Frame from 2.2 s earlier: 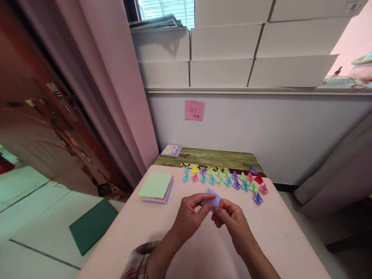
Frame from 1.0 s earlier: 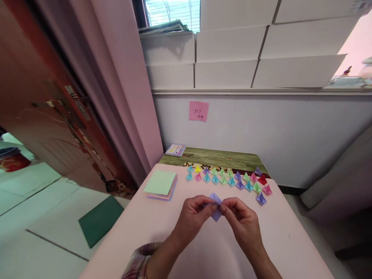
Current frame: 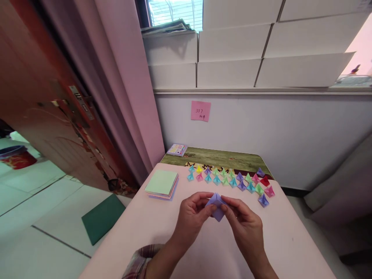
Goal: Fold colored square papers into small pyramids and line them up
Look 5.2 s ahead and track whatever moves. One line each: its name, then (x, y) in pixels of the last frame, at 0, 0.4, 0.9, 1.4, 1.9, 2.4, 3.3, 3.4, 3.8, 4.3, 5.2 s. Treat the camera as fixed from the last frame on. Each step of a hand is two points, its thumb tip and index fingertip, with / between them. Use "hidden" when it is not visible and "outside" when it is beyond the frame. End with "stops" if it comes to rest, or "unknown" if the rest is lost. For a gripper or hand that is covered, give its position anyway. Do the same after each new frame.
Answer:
purple origami paper pyramid: (217, 206) (217, 209) (217, 222) (212, 204) (216, 210) (219, 213) (217, 214) (219, 210) (222, 212) (221, 213) (221, 217)
left hand: (216, 206)/(214, 195) (219, 204)/(217, 204) (219, 209)/(215, 212) (207, 196)/(207, 200) (212, 203)/(215, 207) (216, 205)/(216, 212) (218, 210)/(214, 204) (223, 215)/(219, 209) (222, 214)/(218, 221) (219, 213)/(217, 224) (227, 222)/(225, 227)
right hand: (223, 207)/(222, 199) (224, 209)/(221, 202) (219, 210)/(215, 210) (220, 208)/(218, 204) (221, 208)/(217, 211) (222, 209)/(223, 206) (222, 213)/(221, 216) (225, 209)/(223, 212) (222, 215)/(220, 216) (223, 214)/(221, 219) (227, 213)/(225, 217)

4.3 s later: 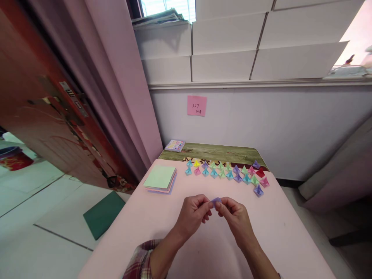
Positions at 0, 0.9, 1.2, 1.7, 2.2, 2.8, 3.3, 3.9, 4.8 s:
purple origami paper pyramid: (216, 201) (215, 205) (216, 201) (216, 196) (213, 203) (216, 215) (212, 210) (213, 205) (212, 215)
left hand: (213, 202)/(212, 212) (221, 210)/(219, 214) (219, 208)/(216, 208) (219, 204)/(212, 202) (211, 200)/(211, 207) (214, 210)/(212, 216) (217, 215)/(210, 201) (213, 206)/(212, 210) (210, 216)/(210, 211)
right hand: (217, 203)/(216, 208) (221, 202)/(219, 205) (221, 200)/(219, 200) (222, 201)/(221, 198) (222, 208)/(217, 207) (219, 208)/(220, 216) (217, 210)/(221, 211) (216, 202)/(214, 205) (214, 217)/(216, 226)

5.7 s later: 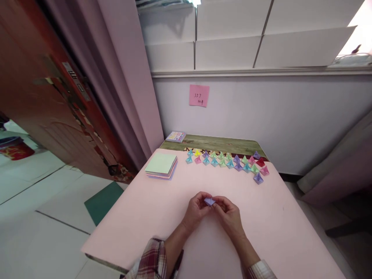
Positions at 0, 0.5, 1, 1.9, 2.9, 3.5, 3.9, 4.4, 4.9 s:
purple origami paper pyramid: (209, 201) (212, 190) (214, 190) (214, 195) (209, 191) (212, 195) (210, 199) (212, 196) (214, 193)
left hand: (213, 208)/(210, 198) (216, 195)/(214, 189) (216, 195)/(213, 190) (214, 192)/(212, 185) (208, 187)/(206, 188) (211, 190)/(208, 193) (212, 194)/(209, 195) (210, 191)/(207, 193) (211, 191)/(209, 195)
right hand: (213, 204)/(213, 199) (216, 193)/(215, 192) (218, 195)/(217, 193) (217, 194)/(220, 191) (214, 196)/(215, 197) (213, 199)/(212, 200) (213, 201)/(211, 201) (213, 199)/(215, 203) (218, 194)/(218, 197)

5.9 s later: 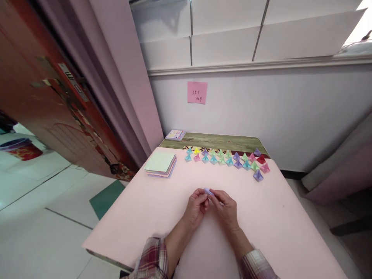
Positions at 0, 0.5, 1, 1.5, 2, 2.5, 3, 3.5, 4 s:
right hand: (212, 196)/(210, 191) (214, 196)/(215, 192) (215, 196)/(213, 195) (212, 197)/(211, 199) (211, 196)/(212, 201) (216, 193)/(212, 200) (213, 196)/(211, 197) (210, 198)/(209, 199) (216, 196)/(215, 198)

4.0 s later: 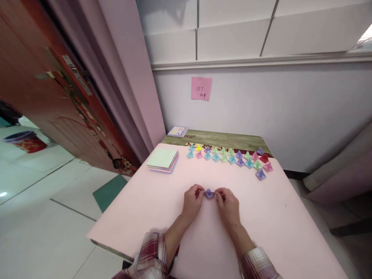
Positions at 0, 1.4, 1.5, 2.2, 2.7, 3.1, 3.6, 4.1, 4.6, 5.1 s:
purple origami paper pyramid: (209, 194) (210, 194) (210, 194) (211, 195) (211, 195) (212, 196) (211, 194) (211, 196) (209, 194) (252, 145)
left hand: (204, 191)/(205, 192) (206, 195)/(210, 193) (206, 194)/(210, 193) (213, 193)/(212, 193) (208, 192)/(210, 193) (209, 193)/(210, 194) (209, 194)/(210, 193) (211, 189)/(212, 185) (189, 177)/(191, 180) (189, 177)/(191, 180)
right hand: (218, 192)/(216, 194) (219, 196)/(214, 193) (218, 196)/(214, 192) (217, 196)/(212, 194) (218, 196)/(212, 192) (218, 196)/(212, 193) (218, 196)/(213, 193) (226, 194)/(222, 187) (219, 196)/(213, 195) (256, 150)/(254, 149)

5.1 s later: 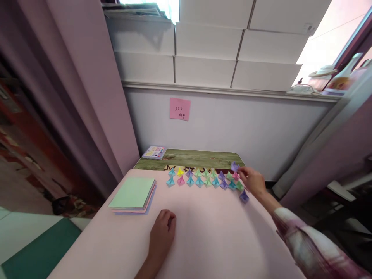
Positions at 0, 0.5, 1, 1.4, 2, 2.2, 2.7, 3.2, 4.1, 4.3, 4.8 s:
light green square paper sheet: (132, 192) (132, 192) (132, 192) (132, 192) (132, 192) (135, 193) (135, 189) (135, 190) (198, 232) (199, 232) (204, 235)
left hand: (174, 218)/(176, 221) (175, 218)/(177, 220) (175, 218)/(176, 220) (175, 224)/(177, 220) (147, 211)/(143, 203) (142, 208)/(142, 206) (134, 205)/(137, 207) (131, 197)/(131, 201) (192, 265)/(205, 269) (192, 261)/(202, 267) (190, 241)/(191, 229)
right hand: (241, 173)/(239, 172) (235, 168)/(233, 168) (248, 166)/(247, 167) (218, 240)/(216, 237) (216, 247)/(214, 244) (216, 246)/(213, 244) (217, 246)/(213, 244) (217, 246)/(214, 244) (219, 242)/(215, 224) (221, 242)/(215, 232) (220, 240)/(220, 228)

